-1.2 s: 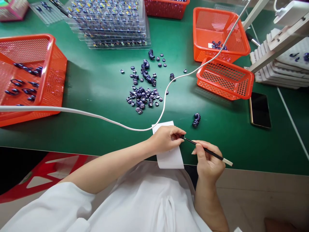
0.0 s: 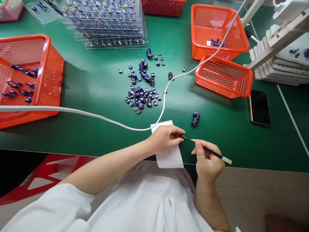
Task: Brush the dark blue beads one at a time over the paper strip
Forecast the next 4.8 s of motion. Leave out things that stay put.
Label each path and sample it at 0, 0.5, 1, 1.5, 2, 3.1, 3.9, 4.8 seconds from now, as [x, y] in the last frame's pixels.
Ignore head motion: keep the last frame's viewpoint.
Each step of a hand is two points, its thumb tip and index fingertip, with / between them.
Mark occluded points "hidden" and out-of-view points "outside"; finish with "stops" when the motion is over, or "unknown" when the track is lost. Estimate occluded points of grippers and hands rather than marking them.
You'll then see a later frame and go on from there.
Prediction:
black tweezers with pale end: [208, 150] [207, 151] [202, 160] [205, 152] [207, 150] [229, 153] [229, 154] [193, 149]
dark blue bead: hidden hidden hidden hidden hidden hidden [192, 130] [158, 146]
left hand: [182, 140]/[185, 134] [182, 140]/[185, 135] [181, 139]/[184, 134] [181, 139]/[185, 134] [180, 139]/[184, 134] [167, 117]/[174, 109] [188, 129]/[191, 131] [157, 151]/[167, 151]
right hand: [197, 144]/[198, 143] [196, 145]/[197, 143] [190, 150]/[190, 147] [194, 146]/[194, 142] [197, 144]/[196, 143] [221, 144]/[221, 145] [223, 145]/[222, 145] [182, 147]/[183, 148]

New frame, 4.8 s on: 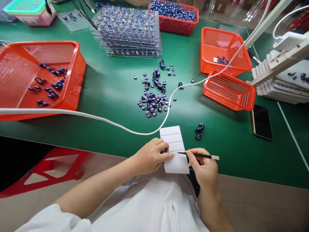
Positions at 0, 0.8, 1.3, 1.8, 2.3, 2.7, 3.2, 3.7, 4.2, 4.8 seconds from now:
black tweezers with pale end: [199, 155] [200, 155] [199, 154] [213, 156] [220, 154] [214, 156] [213, 155] [213, 156] [209, 165] [210, 158]
dark blue bead: [166, 150] [166, 149] [165, 150] [176, 145] [186, 140] stops
left hand: [165, 154]/[174, 156] [165, 154]/[174, 155] [165, 154]/[175, 155] [169, 149]/[178, 148] [189, 145]/[191, 139] [191, 146]/[192, 140] [190, 146]/[192, 141] stops
right hand: [189, 153]/[189, 154] [190, 152]/[190, 153] [189, 152]/[189, 153] [205, 151]/[205, 153] [214, 149]/[213, 150] [206, 150]/[205, 150] [203, 150]/[203, 149] [202, 149]/[202, 149] [195, 156]/[198, 153] [198, 152]/[200, 149]

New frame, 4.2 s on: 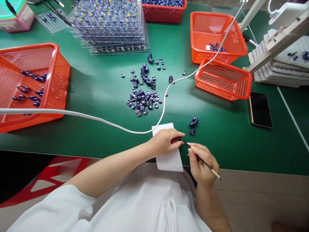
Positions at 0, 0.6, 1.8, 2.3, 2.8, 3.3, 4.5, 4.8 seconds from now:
black tweezers with pale end: [203, 161] [205, 154] [221, 156] [228, 157] [224, 157] [222, 155] [193, 153] [191, 152]
dark blue bead: hidden hidden hidden hidden [189, 130] hidden [155, 150] [155, 150]
left hand: [182, 142]/[185, 137] [182, 143]/[186, 137] [153, 115]/[156, 104] [193, 136]/[191, 130] [187, 131]/[192, 126] [180, 129]/[186, 130] [153, 154]/[165, 154] [153, 154]/[165, 154]
right hand: [190, 152]/[190, 149] [192, 148]/[193, 145] [214, 148]/[214, 150] [224, 151]/[223, 151] [218, 150]/[218, 149] [216, 149]/[216, 148] [182, 151]/[182, 152] [180, 150]/[181, 152]

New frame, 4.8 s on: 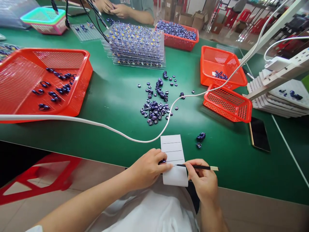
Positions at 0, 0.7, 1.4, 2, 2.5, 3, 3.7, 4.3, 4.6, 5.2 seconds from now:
black tweezers with pale end: [197, 167] [199, 171] [216, 166] [223, 163] [218, 165] [213, 164] [213, 164] [213, 163] [212, 163] [213, 166]
dark blue bead: [163, 161] [163, 161] [170, 148] [189, 148] [186, 148] stops
left hand: [161, 165]/[173, 166] [162, 166]/[173, 164] [166, 153]/[178, 155] [192, 153]/[194, 148] [189, 154]/[188, 148] stops
right hand: [187, 164]/[187, 166] [188, 168]/[187, 167] [209, 159]/[208, 162] [217, 158]/[217, 160] [210, 158]/[210, 159] [205, 157]/[204, 157] [204, 157]/[204, 157] [203, 156]/[203, 156] [203, 157]/[203, 156] [203, 160]/[203, 158]

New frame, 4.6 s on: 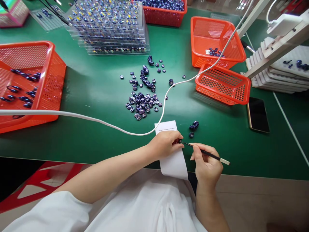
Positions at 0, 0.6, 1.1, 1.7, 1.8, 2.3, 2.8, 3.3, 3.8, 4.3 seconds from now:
black tweezers with pale end: [206, 153] [206, 156] [205, 153] [205, 152] [205, 152] [224, 158] [225, 159] [219, 155] [193, 148] [193, 149]
left hand: [182, 146]/[181, 140] [182, 145]/[181, 140] [181, 144]/[181, 141] [183, 144]/[181, 141] [183, 144]/[182, 140] [165, 123]/[169, 114] [189, 135]/[191, 135] [173, 137]/[175, 133] [157, 151]/[167, 150] [158, 151]/[167, 150]
right hand: [196, 147]/[196, 146] [196, 150]/[196, 148] [194, 148]/[193, 146] [195, 146]/[194, 145] [197, 147]/[196, 145] [220, 152]/[218, 153] [221, 152]/[221, 153] [213, 149]/[213, 150] [182, 145]/[183, 146] [183, 146]/[184, 146]

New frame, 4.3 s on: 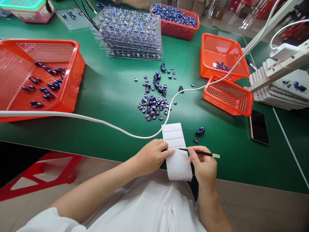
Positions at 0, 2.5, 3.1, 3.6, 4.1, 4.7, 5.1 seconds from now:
black tweezers with pale end: [199, 153] hidden [210, 154] [220, 158] [213, 159] [211, 159] [210, 159]

